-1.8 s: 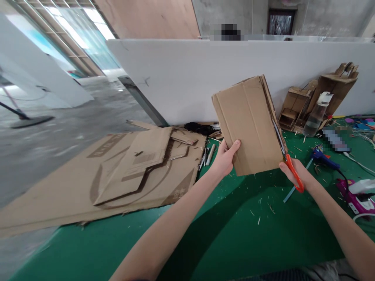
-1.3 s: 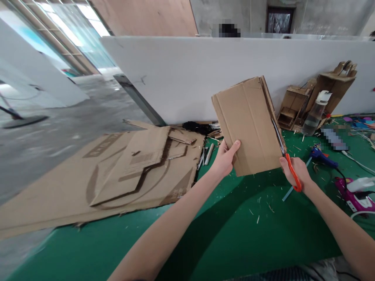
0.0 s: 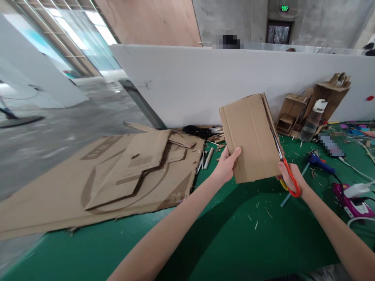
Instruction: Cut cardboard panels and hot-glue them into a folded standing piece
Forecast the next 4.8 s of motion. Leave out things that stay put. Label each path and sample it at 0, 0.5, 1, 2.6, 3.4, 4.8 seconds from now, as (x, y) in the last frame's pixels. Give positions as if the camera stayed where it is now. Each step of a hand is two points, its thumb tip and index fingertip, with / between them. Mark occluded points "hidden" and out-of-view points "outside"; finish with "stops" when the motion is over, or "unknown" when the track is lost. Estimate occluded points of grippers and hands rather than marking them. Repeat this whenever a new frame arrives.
stack of cardboard panels: (251, 138) (253, 141) (254, 140) (259, 145) (259, 146) (260, 149)
left hand: (242, 148)/(239, 145) (243, 149)/(241, 146) (244, 150)/(242, 146) (249, 154)/(247, 150) (248, 154)/(246, 149) (250, 157)/(248, 152)

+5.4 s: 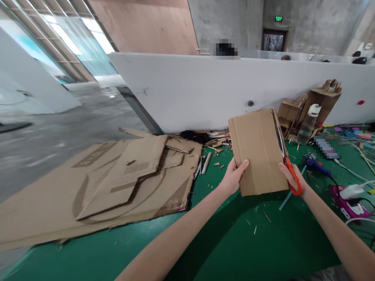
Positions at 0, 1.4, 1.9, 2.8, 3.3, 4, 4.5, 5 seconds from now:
stack of cardboard panels: (258, 151) (250, 166) (262, 129) (198, 98) (224, 111) (224, 114) (225, 115) (228, 115)
red and yellow scissors: (288, 163) (291, 161) (310, 157) (278, 173) (275, 176) (274, 177) stops
left hand: (249, 161)/(247, 156) (233, 157)/(232, 140) (263, 168)/(261, 165) (202, 117)/(195, 117) (225, 127)/(219, 126) (223, 128)/(217, 127) (223, 129)/(217, 128) (225, 131)/(219, 131)
right hand: (278, 165)/(285, 174) (276, 168)/(273, 162) (290, 155)/(290, 154) (272, 186)/(280, 181) (269, 185)/(274, 183) (268, 183)/(279, 185) (267, 188)/(278, 186) (267, 184)/(279, 188)

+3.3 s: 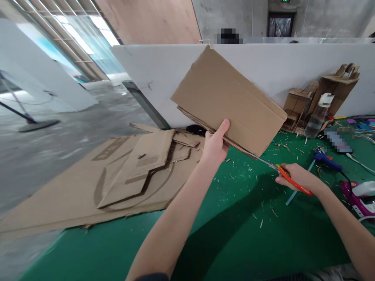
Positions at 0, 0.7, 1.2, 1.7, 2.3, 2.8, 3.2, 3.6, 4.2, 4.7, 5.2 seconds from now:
stack of cardboard panels: (227, 102) (227, 105) (228, 107) (231, 107) (234, 112) (235, 113) (237, 110) (237, 110) (235, 111) (236, 118) (225, 117)
red and yellow scissors: (282, 171) (280, 171) (279, 173) (279, 174) (277, 175) (277, 174) (276, 174) (277, 173) (275, 176) (273, 176) (279, 174)
left hand: (228, 120)/(222, 118) (226, 120)/(221, 119) (226, 122)/(220, 121) (229, 124)/(222, 124) (231, 127)/(225, 127) (231, 127)/(225, 127) (234, 128)/(227, 127) (234, 128)/(226, 127) (234, 128)/(228, 127) (232, 128)/(227, 128) (220, 124)/(216, 124)
right hand: (275, 180)/(280, 177) (274, 177)/(285, 179) (273, 182)/(285, 181) (273, 179)/(285, 182) (272, 182)/(283, 182) (271, 179)/(283, 182) (270, 184)/(282, 181) (270, 179)/(283, 181) (268, 181)/(281, 180) (266, 184)/(280, 182) (271, 186)/(281, 180)

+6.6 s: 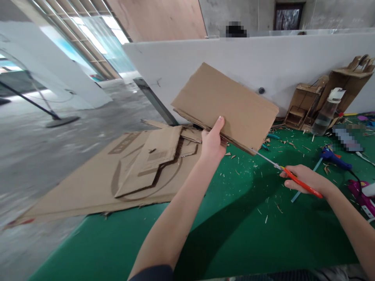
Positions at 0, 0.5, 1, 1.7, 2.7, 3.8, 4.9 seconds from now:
stack of cardboard panels: (225, 108) (231, 109) (229, 102) (234, 106) (241, 115) (243, 112) (222, 116)
left hand: (225, 117)/(220, 116) (229, 120)/(223, 120) (229, 119)/(221, 118) (233, 123)/(223, 125) (239, 128)/(230, 129) (242, 129)/(232, 126) (218, 122)/(220, 122)

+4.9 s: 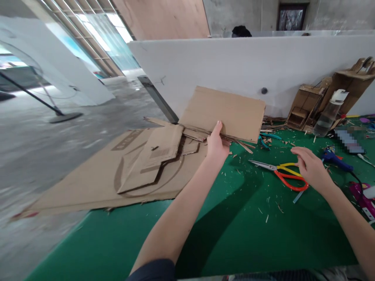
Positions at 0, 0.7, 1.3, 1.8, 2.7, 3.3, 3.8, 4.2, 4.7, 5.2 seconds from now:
stack of cardboard panels: (224, 115) (269, 140) (297, 116) (293, 119) (231, 128) (264, 129) (284, 125) (289, 135) (277, 141) (269, 133)
red and yellow scissors: (281, 172) (281, 172) (281, 172) (281, 172) (279, 168) (291, 151) (286, 159) (301, 164) (304, 157) (296, 155)
thin cardboard strips: (244, 145) (266, 169) (257, 154) hidden hidden hidden hidden hidden hidden hidden
left hand: (221, 121)/(223, 121) (259, 140)/(257, 138) (249, 132)/(255, 138) (255, 112)/(269, 120) (230, 142)/(225, 135) (261, 154)/(255, 149) (283, 166)/(277, 147) (269, 149)/(262, 135) (261, 150)/(259, 139) (265, 149)/(256, 140)
right hand: (299, 161)/(288, 152) (298, 155)/(291, 146) (314, 144)/(316, 135) (309, 146)/(312, 137) (280, 178)/(284, 161) (288, 157)/(288, 147) (270, 157)/(282, 133) (290, 154)/(292, 148) (291, 152)/(292, 141) (283, 160)/(295, 142)

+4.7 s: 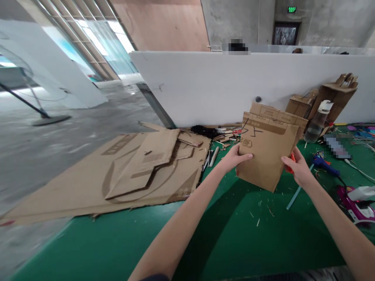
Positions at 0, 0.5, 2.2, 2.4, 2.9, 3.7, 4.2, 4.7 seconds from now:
stack of cardboard panels: (269, 147) (262, 139) (233, 133) (234, 137) (234, 144) (236, 146) (238, 147) (240, 147)
red and yellow scissors: (291, 162) (286, 160) hidden (290, 161) (289, 165) (291, 168) (290, 168) (293, 169)
left hand: (254, 155)/(252, 145) (257, 154)/(250, 145) (224, 148)/(222, 135) (222, 151)/(222, 137) (221, 157)/(224, 140) (220, 159)/(225, 142) (222, 161)/(229, 144) (226, 160)/(230, 143)
right hand: (281, 157)/(283, 147) (275, 165)/(286, 147) unknown

